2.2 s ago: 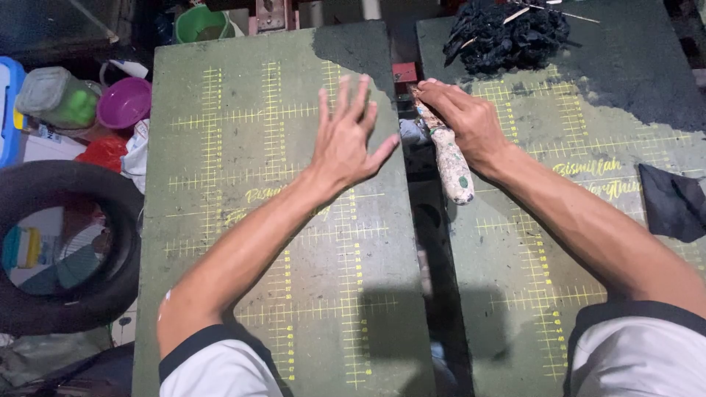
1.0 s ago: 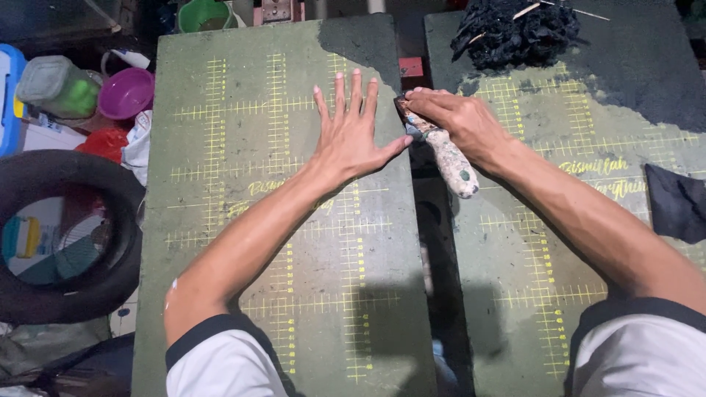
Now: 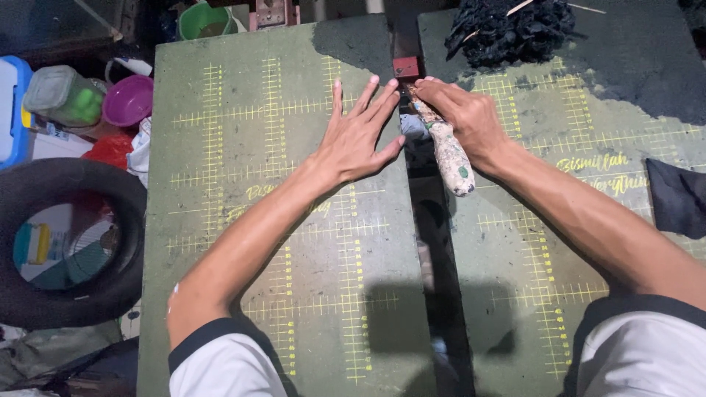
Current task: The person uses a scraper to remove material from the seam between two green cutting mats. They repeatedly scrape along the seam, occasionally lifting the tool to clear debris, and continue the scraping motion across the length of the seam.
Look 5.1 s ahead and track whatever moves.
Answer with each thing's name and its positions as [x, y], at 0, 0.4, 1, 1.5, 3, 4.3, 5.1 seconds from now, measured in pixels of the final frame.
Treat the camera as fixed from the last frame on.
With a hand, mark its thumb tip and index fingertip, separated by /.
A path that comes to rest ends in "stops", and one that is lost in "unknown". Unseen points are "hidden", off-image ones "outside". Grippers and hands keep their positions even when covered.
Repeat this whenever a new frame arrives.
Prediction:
paint-spattered metal scraper: [442, 136] [442, 133] [440, 135] [442, 138] [493, 111] [355, 132] [472, 150]
left hand: [405, 139]/[400, 96] [406, 136]/[392, 93] [400, 133]/[397, 91] [394, 122]/[373, 75] [406, 126]/[363, 70] [387, 137]/[382, 115] [397, 124]/[410, 105]
right hand: [421, 117]/[420, 97] [410, 125]/[419, 83] [410, 121]/[416, 87] [410, 126]/[409, 96] [432, 91]/[417, 71] [415, 118]/[409, 111] [444, 131]/[439, 97]

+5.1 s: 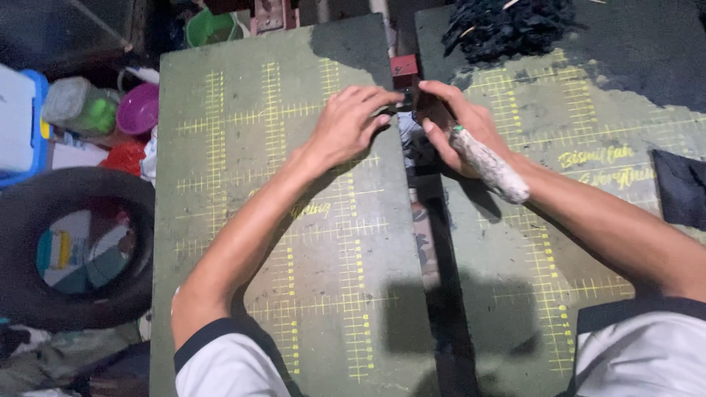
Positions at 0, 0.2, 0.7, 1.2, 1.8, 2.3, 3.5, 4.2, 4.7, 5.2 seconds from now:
paint-spattered metal scraper: [461, 142] [464, 141] [450, 175] [451, 198] [463, 200] [470, 281] [455, 261] [451, 269] [454, 249] [472, 246]
left hand: [387, 119]/[400, 100] [373, 116]/[391, 94] [425, 188]/[391, 126] [384, 168]/[382, 130] [407, 147]/[407, 147] [441, 237]/[400, 145] [437, 221]/[399, 155] [439, 234]/[397, 153] [437, 227]/[395, 155] [435, 226]/[394, 153]
right hand: [432, 124]/[425, 90] [432, 127]/[428, 90] [422, 167]/[431, 146] [429, 200]/[437, 182] [429, 197]/[405, 137] [456, 269]/[440, 219] [443, 252]/[433, 202] [437, 271]/[427, 221] [439, 243]/[420, 191] [450, 241]/[428, 190]

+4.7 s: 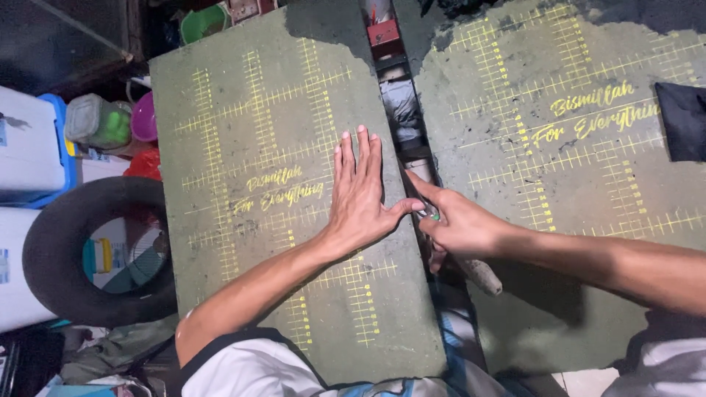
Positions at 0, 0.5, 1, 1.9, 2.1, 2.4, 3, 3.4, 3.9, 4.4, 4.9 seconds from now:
paint-spattered metal scraper: [445, 232] [462, 227] [466, 257] [454, 232] [451, 230] [441, 220] [447, 227] [436, 208] [437, 213] [421, 191] [433, 208]
left hand: [427, 209]/[376, 138] [424, 209]/[375, 136] [427, 215]/[375, 137] [420, 210]/[373, 136] [420, 210]/[374, 137] [419, 207]/[374, 136] [404, 197]/[374, 139] [402, 198]/[374, 137] [398, 198]/[370, 138] [400, 205]/[370, 142] [397, 204]/[371, 141]
right hand: [427, 227]/[404, 174] [437, 224]/[412, 172] [438, 246]/[412, 200] [429, 226]/[410, 180] [428, 224]/[404, 170] [416, 210]/[403, 162] [427, 213]/[406, 162] [418, 196]/[403, 151] [416, 201]/[396, 153] [409, 189]/[385, 141] [417, 195]/[393, 142]

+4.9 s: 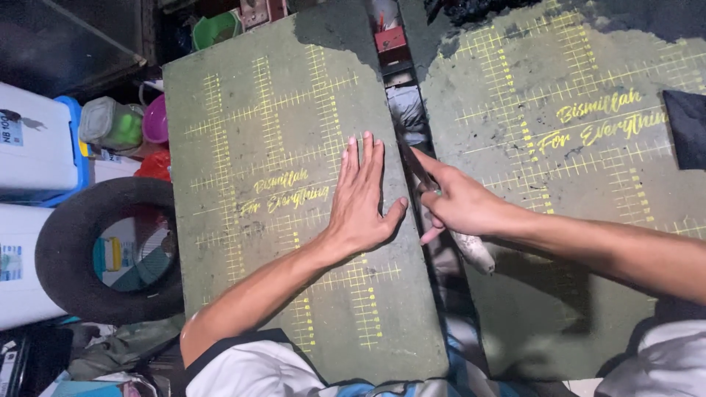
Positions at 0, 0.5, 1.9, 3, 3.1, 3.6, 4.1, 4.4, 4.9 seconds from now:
paint-spattered metal scraper: [441, 208] [440, 177] [410, 153] [440, 221] [435, 216] [424, 190] [432, 201] [424, 186] [424, 189]
left hand: [405, 204]/[379, 141] [370, 149]/[368, 113] unknown
right hand: [426, 195]/[402, 142] [422, 171]/[399, 110] [415, 167]/[386, 127] [412, 197]/[400, 159] [411, 193]/[397, 157] [406, 170]/[396, 134] [416, 180]/[401, 145] [406, 166]/[393, 132] [408, 165]/[393, 134]

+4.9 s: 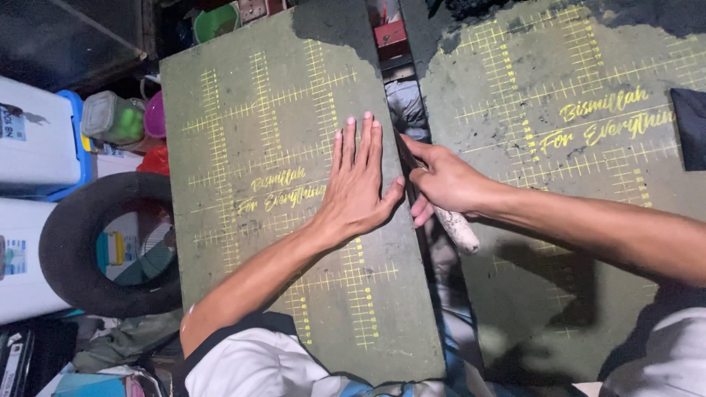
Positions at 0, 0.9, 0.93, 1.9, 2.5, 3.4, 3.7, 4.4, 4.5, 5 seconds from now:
paint-spattered metal scraper: [432, 195] [434, 189] [434, 185] [432, 184] [430, 191] [425, 163] [427, 170] [420, 137] [427, 156] [419, 143]
right hand: [416, 171]/[400, 137] [413, 165]/[395, 132] [412, 164]/[393, 130] [411, 162]/[389, 130] [410, 166]/[388, 137] [407, 145]/[385, 116] [407, 152]/[385, 119] [404, 125]/[386, 99] [410, 139]/[389, 112] [406, 127]/[381, 102]

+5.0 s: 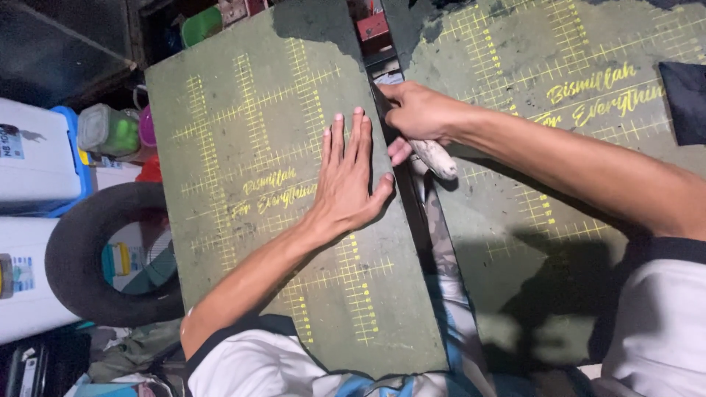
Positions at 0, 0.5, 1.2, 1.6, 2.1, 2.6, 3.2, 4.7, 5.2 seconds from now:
paint-spattered metal scraper: [414, 135] [418, 142] [421, 132] [408, 141] [412, 110] [411, 104] [411, 138] [425, 130] [391, 104]
left hand: [389, 181]/[367, 120] [384, 182]/[364, 121] [344, 158]/[343, 121] [346, 162]/[342, 117] [317, 129]/[322, 115] [360, 45]/[364, 31] outside [354, 67]/[340, 29] [355, 105]/[338, 62]
right hand: [399, 119]/[373, 96] [404, 127]/[381, 103] [405, 118]/[385, 91] [388, 129]/[365, 105] [386, 94]/[374, 48] [389, 93]/[365, 49] [385, 120]/[368, 77] [396, 105]/[380, 74] [376, 95]/[368, 61]

